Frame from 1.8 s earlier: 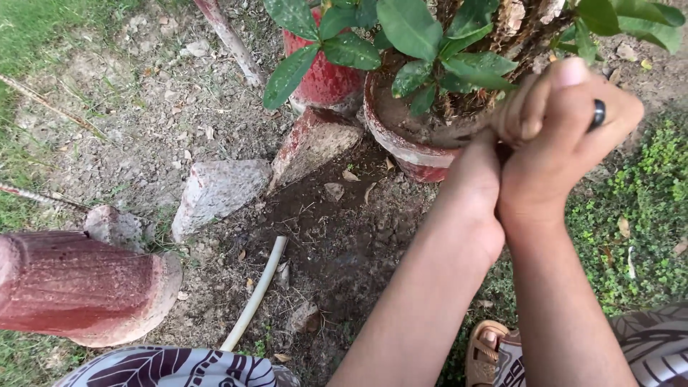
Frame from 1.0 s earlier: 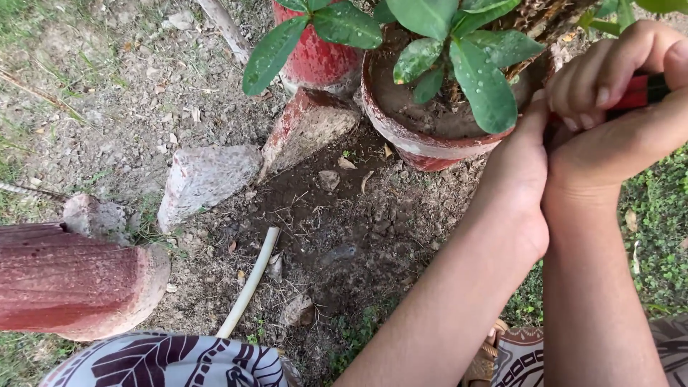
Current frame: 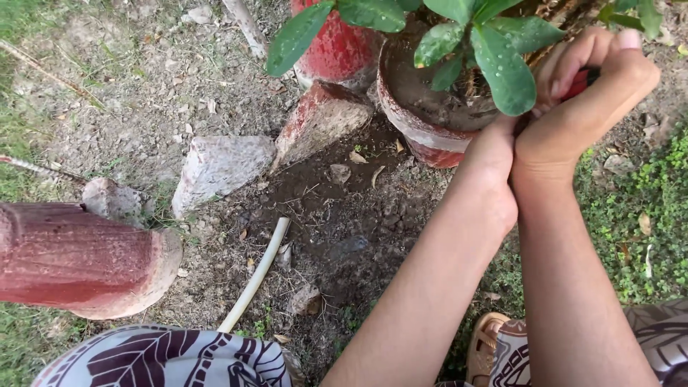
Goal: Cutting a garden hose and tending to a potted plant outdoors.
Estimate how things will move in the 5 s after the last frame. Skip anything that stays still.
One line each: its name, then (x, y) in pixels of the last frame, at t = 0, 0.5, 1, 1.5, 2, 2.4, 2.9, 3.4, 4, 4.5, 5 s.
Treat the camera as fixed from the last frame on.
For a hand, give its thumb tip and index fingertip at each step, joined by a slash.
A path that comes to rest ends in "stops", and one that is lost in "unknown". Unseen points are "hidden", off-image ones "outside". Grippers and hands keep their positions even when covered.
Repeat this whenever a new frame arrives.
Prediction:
hand trowel with red and black handle: (570, 88) (592, 91) (585, 75) (538, 99) (552, 84) (560, 65) (528, 88) (611, 81) (560, 97) (645, 83) (604, 88)
left hand: (516, 93)/(543, 96) (528, 100)/(557, 101) (522, 91)/(549, 93) (491, 106)/(513, 102) (495, 99)/(525, 97) (509, 101)/(534, 98) (485, 102)/(506, 101) (543, 86)/(574, 87) (511, 106)/(534, 103) (565, 89)/(596, 91) (561, 84)/(580, 87)
right hand: (618, 46)/(555, 105) (660, 60)/(579, 110) (676, 25)/(588, 76) (585, 59)/(524, 104) (611, 39)/(542, 98) (619, 25)/(554, 89) (570, 41)/(519, 101) (680, 30)/(592, 97) (600, 53)/(548, 110) (684, 49)/(594, 107) outside/(619, 92)

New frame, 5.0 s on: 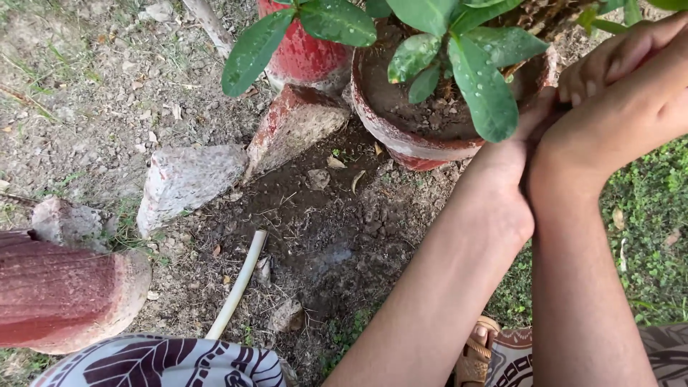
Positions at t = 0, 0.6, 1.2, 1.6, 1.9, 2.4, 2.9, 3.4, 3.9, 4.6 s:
hand trowel with red and black handle: (591, 95) (551, 106) hidden hidden hidden (561, 114) (538, 113) (519, 111) (548, 113) (573, 86)
left hand: (546, 90)/(565, 93) (510, 114)/(532, 116) (505, 142)/(524, 139) (474, 153)/(494, 148) (476, 134)/(498, 129) (499, 125)/(524, 118) (459, 128)/(485, 123) (464, 123)/(495, 122) (456, 148)/(488, 146) (467, 152)/(480, 143)
right hand: outside/(608, 100) (637, 62)/(553, 109) (669, 57)/(605, 96) (630, 67)/(588, 92) (603, 56)/(528, 114) (677, 77)/(565, 127) (559, 70)/(494, 124) (524, 55)/(496, 115) (645, 69)/(604, 98) (639, 67)/(559, 106)

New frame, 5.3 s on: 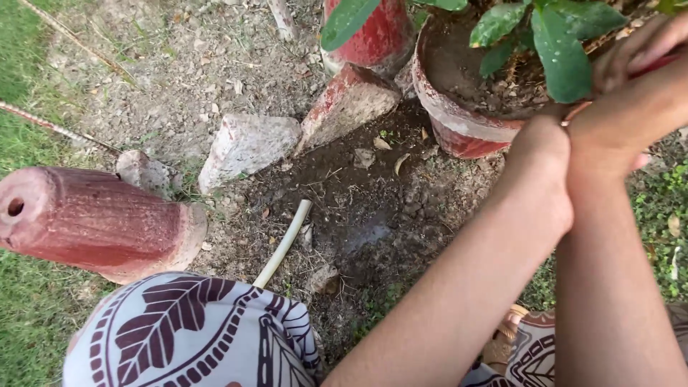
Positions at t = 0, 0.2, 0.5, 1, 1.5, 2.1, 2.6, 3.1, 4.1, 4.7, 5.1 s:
hand trowel with red and black handle: (629, 75) (601, 103) (601, 84) (577, 97) (563, 108) (558, 134) (415, 113) (399, 75) hidden hidden hidden
left hand: (569, 106)/(602, 100) (562, 111)/(603, 105) (532, 121)/(566, 114) (516, 127)/(546, 126) (518, 131)/(539, 131) (494, 115)/(503, 130) (378, 91)/(392, 105) (378, 46)/(381, 53) (426, 37)/(409, 18) (423, 18)/(413, 14) (431, 20)/(423, 3)
right hand: (678, 88)/(659, 73) (642, 110)/(632, 74) (681, 42)/(614, 75) (649, 59)/(582, 99) (638, 76)/(581, 94) (587, 70)/(536, 99) (387, 76)/(403, 104) (377, 48)/(395, 70) (407, 15)/(419, 47) (408, 2)/(411, 35) (414, 12)/(415, 48)

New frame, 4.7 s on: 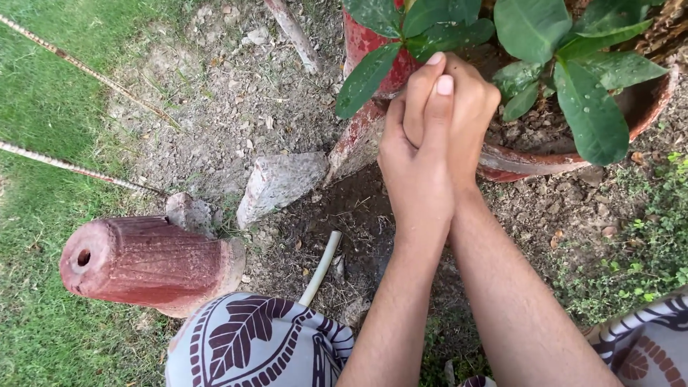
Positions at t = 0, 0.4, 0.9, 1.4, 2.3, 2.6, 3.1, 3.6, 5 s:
hand trowel with red and black handle: hidden hidden (437, 101) (439, 110) (421, 98) (429, 113) (426, 103) (443, 94) (434, 102)
left hand: (444, 90)/(434, 75) (452, 89)/(444, 65) (441, 115)/(424, 96) (452, 121)/(427, 100) (435, 115)/(422, 101) (442, 124)/(424, 108) (437, 114)/(423, 104) (451, 107)/(434, 98) (447, 116)/(426, 105)
right hand: (428, 65)/(433, 91) (435, 70)/(439, 101) (424, 97)/(435, 113) (427, 108)/(440, 88) (413, 104)/(427, 82) (411, 108)/(429, 90) (416, 102)/(427, 87) (426, 95)/(439, 80) (423, 102)/(437, 88)

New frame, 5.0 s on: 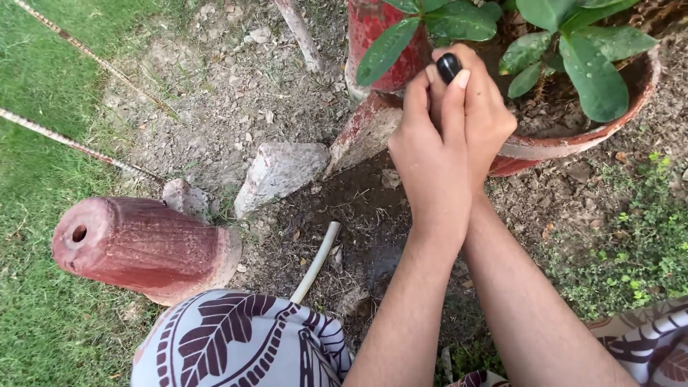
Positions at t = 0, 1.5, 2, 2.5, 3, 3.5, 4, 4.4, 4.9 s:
hand trowel with red and black handle: (448, 70) (439, 86) (458, 99) (472, 71) (469, 70) (472, 75) (466, 80) (457, 76) (482, 70)
left hand: (462, 80)/(439, 76) (453, 88)/(435, 86) (470, 104)/(445, 98) (486, 85)/(454, 82) (481, 78)/(454, 78) (489, 84)/(468, 83) (487, 85)/(465, 79) (474, 82)/(460, 74) (491, 73)/(485, 49)
right hand: (438, 70)/(451, 57) (430, 80)/(437, 69) (443, 92)/(453, 83) (455, 74)/(463, 74) (454, 71)/(463, 72) (464, 73)/(477, 64) (462, 75)/(474, 64) (457, 80)/(476, 50) (476, 75)/(499, 50)

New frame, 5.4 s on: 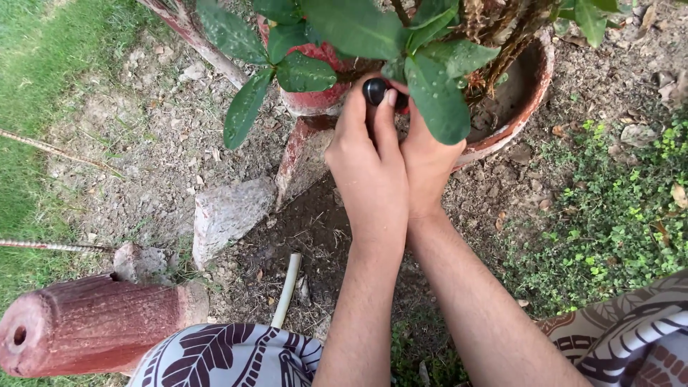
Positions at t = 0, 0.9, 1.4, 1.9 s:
hand trowel with red and black handle: (380, 94) (395, 88) (407, 94) (398, 106)
left hand: (382, 98)/(378, 79) (405, 96)/(392, 76) (417, 102)/(402, 93) (422, 114)/(398, 108)
right hand: (389, 101)/(398, 85) (397, 89)/(414, 91) unknown

